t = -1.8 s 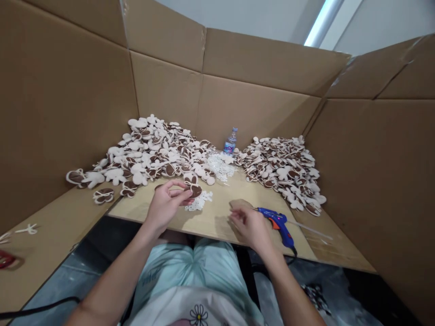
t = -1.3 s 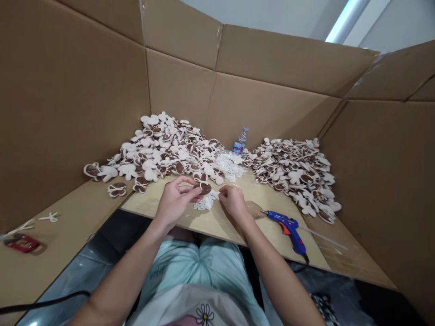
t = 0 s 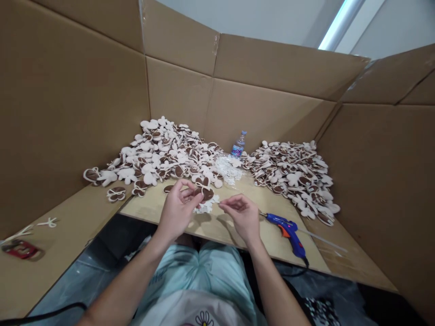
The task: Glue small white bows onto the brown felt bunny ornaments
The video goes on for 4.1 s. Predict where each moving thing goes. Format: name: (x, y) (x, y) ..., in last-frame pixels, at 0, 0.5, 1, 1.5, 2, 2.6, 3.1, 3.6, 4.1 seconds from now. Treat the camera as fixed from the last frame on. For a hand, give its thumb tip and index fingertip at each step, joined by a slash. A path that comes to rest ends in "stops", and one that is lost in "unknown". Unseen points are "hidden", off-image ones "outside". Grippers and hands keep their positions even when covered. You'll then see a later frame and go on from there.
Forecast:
brown felt bunny ornament: (205, 190) (214, 196) (215, 199) (217, 200) (220, 204) (227, 214) (228, 213) (222, 205) (222, 205)
small white bow: (219, 205) (223, 213) (223, 212) (224, 214) (225, 216) hidden hidden (226, 218) (226, 218)
left hand: (205, 193)/(195, 192) (215, 205)/(218, 202) (220, 212)/(220, 209) (221, 214)/(219, 212) (221, 214)/(226, 214) (226, 222)/(232, 225) (226, 220)/(232, 222) (223, 213)/(227, 212) (223, 213)/(228, 212)
right hand: (220, 204)/(226, 204) (230, 219)/(239, 219) (231, 218)/(239, 220) (229, 215)/(239, 216) (227, 219)/(238, 210) (227, 236)/(237, 216) (228, 228)/(237, 215) (229, 218)/(234, 217) (229, 216)/(240, 222)

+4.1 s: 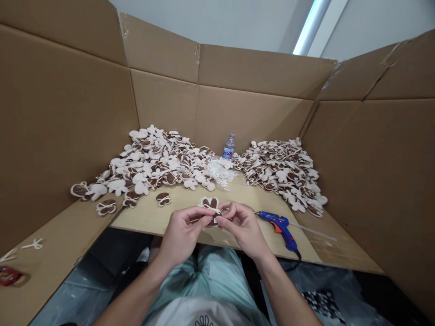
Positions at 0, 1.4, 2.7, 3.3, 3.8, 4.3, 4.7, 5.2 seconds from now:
blue hot glue gun: (281, 224) (281, 224) (284, 211) (263, 213) stops
brown felt bunny ornament: (211, 209) (229, 226) hidden hidden hidden hidden hidden hidden
brown felt bunny ornament: (163, 199) (167, 200) (202, 205) (218, 213) (222, 216) stops
left hand: (212, 216)/(217, 215) (175, 202)/(174, 199) (199, 202)/(203, 193) (211, 212)/(205, 213) (217, 219)/(213, 214) stops
right hand: (218, 219)/(229, 224) (236, 213)/(233, 212) (281, 222)/(276, 221) (257, 232)/(258, 228) (256, 233)/(256, 231) (258, 234)/(257, 230) stops

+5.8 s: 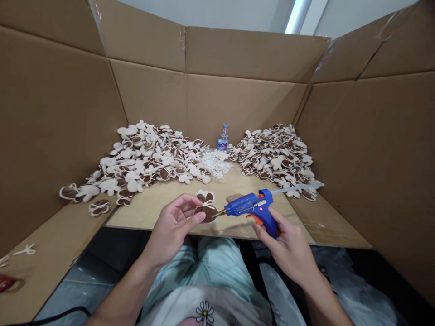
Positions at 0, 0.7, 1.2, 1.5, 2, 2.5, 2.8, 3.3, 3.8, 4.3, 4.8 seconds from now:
blue hot glue gun: (258, 204) (261, 203) (275, 205) (276, 207) (274, 211) stops
brown felt bunny ornament: (206, 208) (205, 208) (197, 199) (188, 192) (184, 192) (184, 193) (186, 193) (193, 195) (193, 201) (195, 205) (196, 211)
small white bow: hidden hidden hidden hidden hidden hidden (203, 202) (208, 211) (205, 212) (206, 214) (206, 220)
left hand: (206, 212)/(202, 206) (205, 212)/(200, 206) (198, 201)/(193, 196) (191, 195)/(180, 192) (186, 194)/(176, 192) (186, 195)/(177, 193) (187, 195)/(181, 196) (197, 204)/(197, 197) (202, 213)/(195, 209) (203, 216)/(196, 216) (202, 221)/(196, 225)
right hand: (254, 222)/(253, 219) (257, 219)/(258, 219) (272, 211)/(273, 215) (271, 211)/(277, 218) (214, 205)/(212, 201) (201, 196)/(199, 196) (203, 198)/(204, 195) (211, 209)/(215, 206) (207, 214)/(212, 212) (209, 214)/(212, 213) (210, 217)/(213, 219)

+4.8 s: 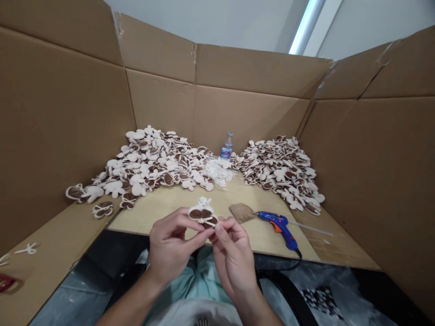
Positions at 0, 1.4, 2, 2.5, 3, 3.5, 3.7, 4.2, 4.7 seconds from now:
blue hot glue gun: (280, 223) (280, 223) (280, 223) (280, 223) (282, 219) (281, 219) (288, 210) (266, 209) (261, 214)
brown felt bunny ornament: (204, 218) (214, 219) (216, 219) (226, 257) hidden hidden hidden hidden hidden
brown felt bunny ornament: hidden hidden hidden hidden hidden (190, 195) (197, 202) (209, 205) (215, 210)
small white bow: (213, 228) (214, 233) (224, 251) (231, 264) hidden hidden hidden hidden hidden
left hand: (209, 229)/(204, 233) (211, 227)/(212, 227) (213, 225)/(215, 224) (201, 219)/(197, 206) unknown
right hand: (218, 225)/(220, 227) (215, 238)/(225, 228) (212, 238)/(223, 222) (222, 243)/(224, 237) (280, 214)/(282, 213) (281, 229)/(283, 231) (284, 223)/(284, 226) (260, 223)/(262, 220) (253, 230)/(258, 231)

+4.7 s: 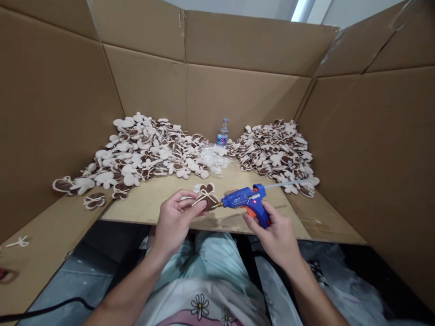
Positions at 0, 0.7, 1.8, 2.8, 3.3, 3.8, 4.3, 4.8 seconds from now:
blue hot glue gun: (252, 198) (253, 199) (258, 194) (269, 207) stops
brown felt bunny ornament: (206, 197) (206, 198) (204, 198) (177, 184) (174, 184) (177, 186) (183, 185) (182, 184)
left hand: (205, 202)/(198, 200) (204, 202)/(196, 199) (204, 201)/(195, 199) (177, 183)/(178, 179) (173, 183)/(177, 179) (175, 186)/(180, 179) (184, 192)/(186, 181) (183, 190)/(184, 181)
right hand: (245, 214)/(250, 215) (249, 214)/(249, 211) (253, 207)/(254, 208) (223, 204)/(220, 200) (200, 188)/(203, 186) (206, 197)/(206, 197) (204, 191)/(206, 193) (205, 195)/(203, 193)

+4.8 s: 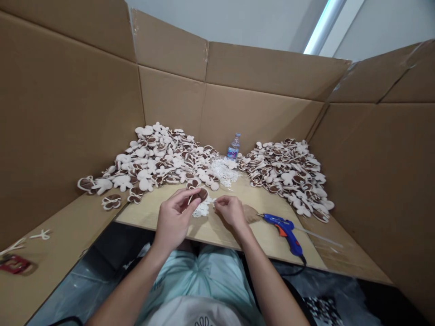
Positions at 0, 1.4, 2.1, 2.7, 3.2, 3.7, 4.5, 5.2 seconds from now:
brown felt bunny ornament: (199, 194) (206, 200) (207, 204) (207, 207) (211, 211) (211, 211) (218, 216) (228, 234)
small white bow: (214, 202) (218, 215) (214, 214) (216, 217) (218, 224) (215, 222) (220, 227) (230, 238)
left hand: (200, 199)/(201, 191) (211, 216)/(213, 200) (210, 216)/(215, 207) (211, 219)/(216, 215) (215, 225)/(214, 220) (220, 226)/(214, 216) (221, 220)/(224, 219) (238, 255)/(236, 246)
right hand: (216, 206)/(214, 204) (224, 220)/(219, 215) (221, 219)/(217, 216) (221, 221)/(224, 218) (218, 227)/(224, 215) (222, 225)/(221, 224) (226, 234)/(224, 231) (236, 238)/(230, 233)

